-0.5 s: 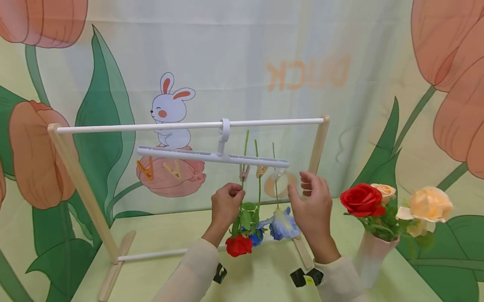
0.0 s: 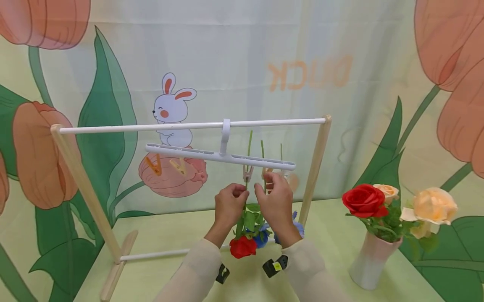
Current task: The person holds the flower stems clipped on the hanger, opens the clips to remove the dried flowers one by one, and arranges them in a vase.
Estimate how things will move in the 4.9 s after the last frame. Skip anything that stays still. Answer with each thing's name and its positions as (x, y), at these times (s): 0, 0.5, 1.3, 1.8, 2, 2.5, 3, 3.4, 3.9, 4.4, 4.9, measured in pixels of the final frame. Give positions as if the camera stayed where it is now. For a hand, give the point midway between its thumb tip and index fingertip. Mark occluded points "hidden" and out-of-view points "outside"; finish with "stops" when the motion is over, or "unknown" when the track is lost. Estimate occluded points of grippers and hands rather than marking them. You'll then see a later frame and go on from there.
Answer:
red rose: (244, 244) (245, 247) (245, 250) (244, 251) (244, 251) (244, 256) (236, 262) (228, 265) (226, 271) (221, 276) (206, 271)
left hand: (248, 187) (247, 188) (248, 189) (247, 189) (247, 190) (247, 192) (246, 200) (244, 206) (242, 212) (237, 220) (230, 220)
right hand: (259, 176) (249, 170) (248, 170) (247, 170) (247, 170) (247, 169) (248, 171) (249, 171) (251, 172) (259, 175) (265, 183)

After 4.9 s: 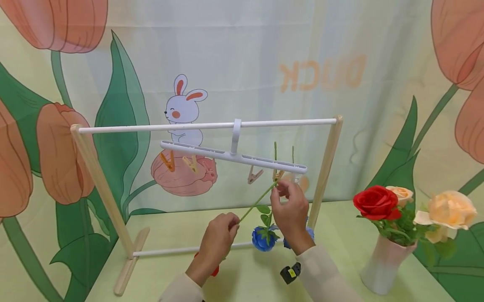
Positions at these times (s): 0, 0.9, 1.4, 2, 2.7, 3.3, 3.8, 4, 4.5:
red rose: (215, 268) (183, 226) (190, 220) (224, 180) (339, 152) (411, 133) (470, 121) (466, 129) (445, 194)
left hand: (239, 219) (242, 216) (248, 216) (258, 215) (272, 196) stops
right hand: (273, 183) (249, 217) (254, 216) (276, 209) (341, 206) (385, 198) (410, 191) (412, 194) (405, 217)

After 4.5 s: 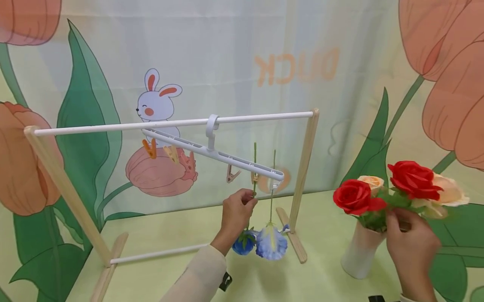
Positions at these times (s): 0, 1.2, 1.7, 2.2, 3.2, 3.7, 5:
red rose: (414, 182) (397, 207) stops
blue rose: (244, 242) (247, 246) (248, 249) (250, 250) (253, 253) (250, 256) (212, 275)
left hand: (255, 194) (258, 193) (259, 193) (257, 192) (258, 194) (259, 196) (246, 220)
right hand: (379, 205) (316, 193) (268, 182) (257, 172) (259, 168) (259, 168) (262, 174)

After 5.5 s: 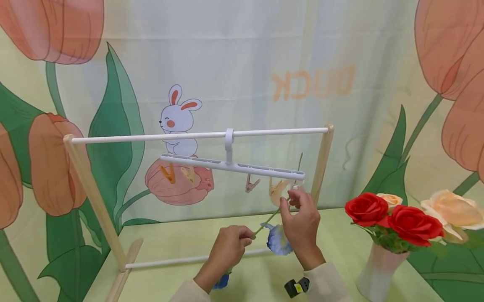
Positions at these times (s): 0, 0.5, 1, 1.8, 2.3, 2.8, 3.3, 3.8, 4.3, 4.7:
blue rose: (222, 280) (194, 245) (196, 240) (205, 236) (248, 192) (346, 170) (417, 153) (405, 159) (398, 190) (420, 235)
pale blue iris: (278, 240) (278, 240) (278, 240) (278, 240) (278, 240) (278, 240) (286, 240) stops
left hand: (252, 233) (249, 226) (256, 223) (266, 218) (279, 222) (282, 208) (286, 202) stops
right hand: (282, 192) (270, 214) (263, 224) (272, 221) (303, 212) (348, 208) (387, 202) (388, 207) (387, 232) (393, 235)

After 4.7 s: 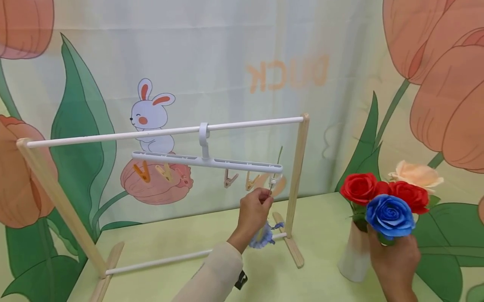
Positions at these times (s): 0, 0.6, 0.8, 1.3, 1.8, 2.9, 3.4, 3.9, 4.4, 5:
blue rose: (390, 216) (373, 219) stops
pale blue iris: (262, 236) (265, 236) (268, 238) (270, 242) (271, 244) (275, 244) (274, 245) (270, 247) (255, 251) (216, 225)
left hand: (270, 193) (273, 193) (275, 195) (274, 196) (274, 195) (273, 196) (273, 196) (275, 201) (268, 204) (258, 208)
right hand: (367, 218) (353, 230) (328, 224) (292, 190) (277, 176) (275, 172) (276, 172) (275, 173) (273, 181) (267, 207)

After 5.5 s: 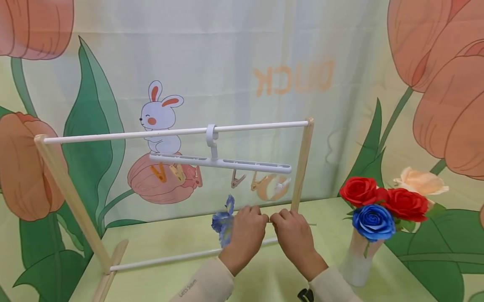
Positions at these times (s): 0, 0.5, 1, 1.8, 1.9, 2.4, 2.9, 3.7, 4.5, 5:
pale blue iris: (225, 221) (244, 212) (279, 201) (376, 155) (384, 152) (386, 157) (382, 174) (384, 203) (396, 226) (383, 230)
left hand: (262, 215) (280, 220) (290, 230) (336, 236) (341, 235) (351, 232) stops
right hand: (271, 217) (285, 217) (309, 218) (359, 198) (366, 195) (368, 193) (365, 205) (358, 222) (368, 232) (369, 235)

